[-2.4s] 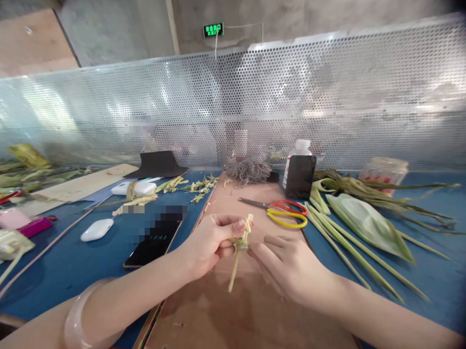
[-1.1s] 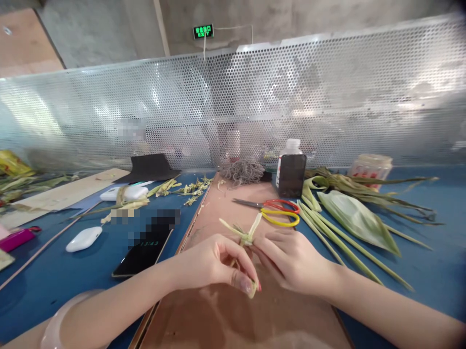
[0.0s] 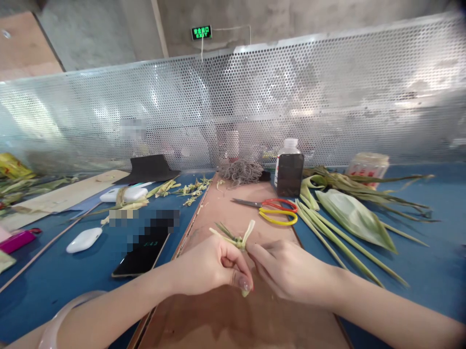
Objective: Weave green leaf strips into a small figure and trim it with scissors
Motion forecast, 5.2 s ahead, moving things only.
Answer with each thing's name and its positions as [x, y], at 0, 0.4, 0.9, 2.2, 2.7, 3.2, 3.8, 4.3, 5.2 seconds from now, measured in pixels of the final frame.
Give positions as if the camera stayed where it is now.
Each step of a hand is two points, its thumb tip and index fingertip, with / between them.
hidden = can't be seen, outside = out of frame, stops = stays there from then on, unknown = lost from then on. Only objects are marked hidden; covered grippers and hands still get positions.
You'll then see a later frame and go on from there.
woven green leaf figure: [240, 243] [240, 244] [244, 252] [236, 246] [237, 247] [248, 224] [247, 222] [239, 226] [245, 232]
left hand: [257, 290]/[254, 292] [253, 289]/[253, 291] [256, 294]/[260, 303] [240, 274]/[245, 280] [238, 272]/[247, 283] [236, 229]/[232, 238] [239, 239]/[240, 244] [240, 241]/[241, 246] [243, 253]/[247, 263]
right hand: [256, 264]/[257, 272] [247, 239]/[241, 230] [253, 239]/[251, 249] [260, 264]/[254, 267] [264, 268]/[253, 266] [255, 227]/[252, 238] [255, 225]/[252, 239] [265, 226]/[258, 215] [248, 241]/[240, 216]

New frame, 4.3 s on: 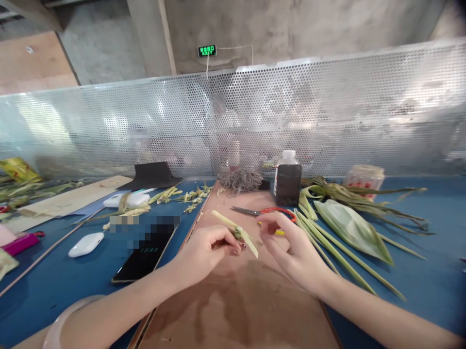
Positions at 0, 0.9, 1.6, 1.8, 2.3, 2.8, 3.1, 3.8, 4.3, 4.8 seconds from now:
woven green leaf figure: [238, 234] [243, 239] [249, 237] [249, 238] [237, 247] [236, 250] [234, 248] [234, 258] [241, 252] [240, 244]
left hand: [238, 249]/[240, 254] [242, 261]/[245, 270] [250, 263]/[245, 271] [243, 249]/[240, 257] [240, 235]/[244, 243] [244, 239]/[239, 245] [239, 232]/[243, 240] [246, 244]/[248, 254] [245, 268]/[256, 244] [247, 252]/[215, 196]
right hand: [263, 234]/[257, 223] [246, 248]/[239, 223] [251, 240]/[243, 220] [251, 241]/[243, 220] [251, 253]/[238, 231] [242, 245]/[242, 248] [245, 243]/[244, 245] [248, 248]/[246, 252] [252, 241]/[252, 244] [253, 244]/[249, 245]

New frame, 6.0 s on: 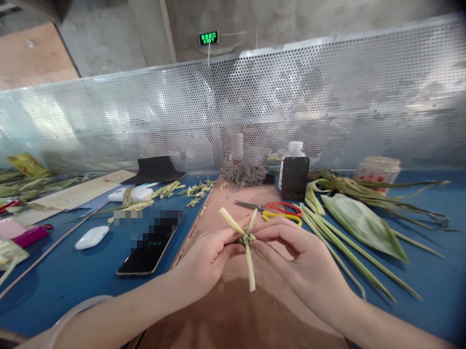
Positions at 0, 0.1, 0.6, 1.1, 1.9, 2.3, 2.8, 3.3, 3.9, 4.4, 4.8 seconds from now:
woven green leaf figure: [246, 238] [246, 238] [245, 240] [245, 238] [243, 239] [242, 240] [240, 238] [241, 245] stops
left hand: [247, 245]/[261, 225] [249, 248]/[260, 224] [249, 248]/[255, 230] [248, 246]/[255, 227] [248, 248]/[252, 234] [248, 244]/[253, 238] [247, 237]/[252, 237] [250, 247]/[256, 247] [251, 249]/[249, 242] [249, 255]/[242, 227] [242, 257]/[250, 244]
right hand: [256, 245]/[251, 245] [256, 244]/[251, 244] [260, 244]/[250, 246] [258, 247]/[249, 246] [259, 245]/[248, 247] [255, 249]/[248, 245] [254, 241]/[258, 236] [257, 245]/[247, 249] [261, 251]/[253, 259] stops

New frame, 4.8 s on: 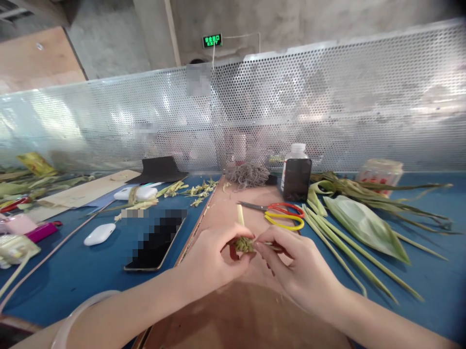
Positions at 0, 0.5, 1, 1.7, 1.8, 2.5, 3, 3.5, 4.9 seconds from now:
woven green leaf figure: [243, 245] [243, 245] [241, 241] [244, 251] [244, 252] [246, 248] [242, 256] [240, 257] [225, 228]
left hand: [246, 255]/[254, 242] [248, 253]/[252, 244] [246, 249]/[249, 244] [248, 256]/[252, 253] [248, 257]/[252, 253] [252, 238]/[244, 223] [255, 250]/[255, 264] [252, 251]/[248, 261] [235, 223]/[231, 233]
right hand: [260, 245]/[256, 255] [260, 246]/[258, 257] [255, 242]/[257, 255] [254, 251]/[257, 269] [255, 250]/[256, 267] [259, 248]/[252, 263] [261, 254]/[247, 272] [266, 257]/[256, 268] unknown

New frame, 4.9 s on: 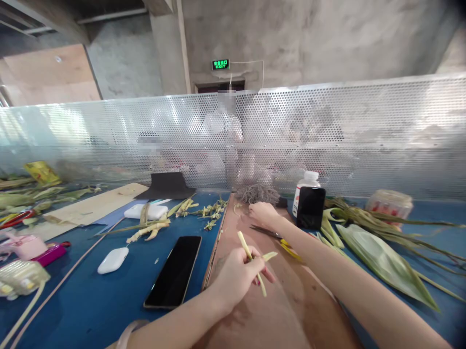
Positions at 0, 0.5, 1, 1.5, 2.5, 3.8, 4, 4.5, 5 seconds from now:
woven green leaf figure: [254, 262] [234, 239] [228, 239] [232, 242] [246, 250] [227, 234] [225, 234] stops
red and yellow scissors: [280, 240] [280, 240] [280, 240] [280, 240] [280, 240] [287, 239] [289, 249] [267, 252] [263, 244]
bundle of gray strings: [257, 194] [257, 194] [257, 194] [256, 207] [262, 188] [255, 195] stops
single gray string: hidden hidden hidden hidden [254, 224] [243, 253] stops
left hand: [265, 258]/[262, 269] [242, 235]/[240, 241] [235, 237]/[233, 240] unknown

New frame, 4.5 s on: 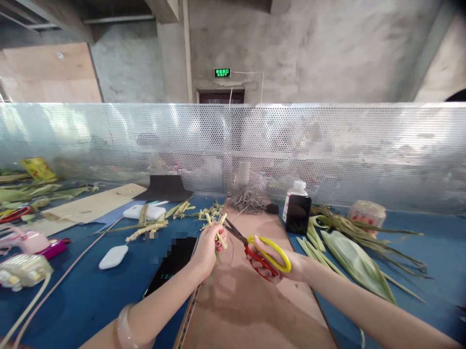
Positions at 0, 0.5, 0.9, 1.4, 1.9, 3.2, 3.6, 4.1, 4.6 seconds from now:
woven green leaf figure: [218, 236] [219, 238] [219, 238] [218, 239] [217, 238] [238, 255] [244, 259] [256, 273] [260, 270]
red and yellow scissors: [256, 252] [253, 245] [252, 244] [250, 242] [246, 239] [296, 249] stops
single gray string: [232, 251] [233, 252] [233, 254] [233, 253] [231, 252] [251, 276] [259, 278] [268, 304] [265, 307]
left hand: [225, 225]/[218, 234] [225, 227]/[219, 236] [226, 227]/[219, 235] [225, 227]/[218, 235] [224, 225]/[217, 234] [248, 249]/[242, 259] [255, 255]/[255, 268] [266, 270]/[261, 284] [266, 266]/[263, 269]
right hand: [253, 235]/[252, 259] [248, 230]/[247, 253] [248, 231]/[247, 252] [245, 229]/[245, 249] [241, 226]/[244, 247] [264, 259]/[254, 248] [278, 279]/[266, 278] [276, 280]/[266, 285] [280, 278]/[267, 285]

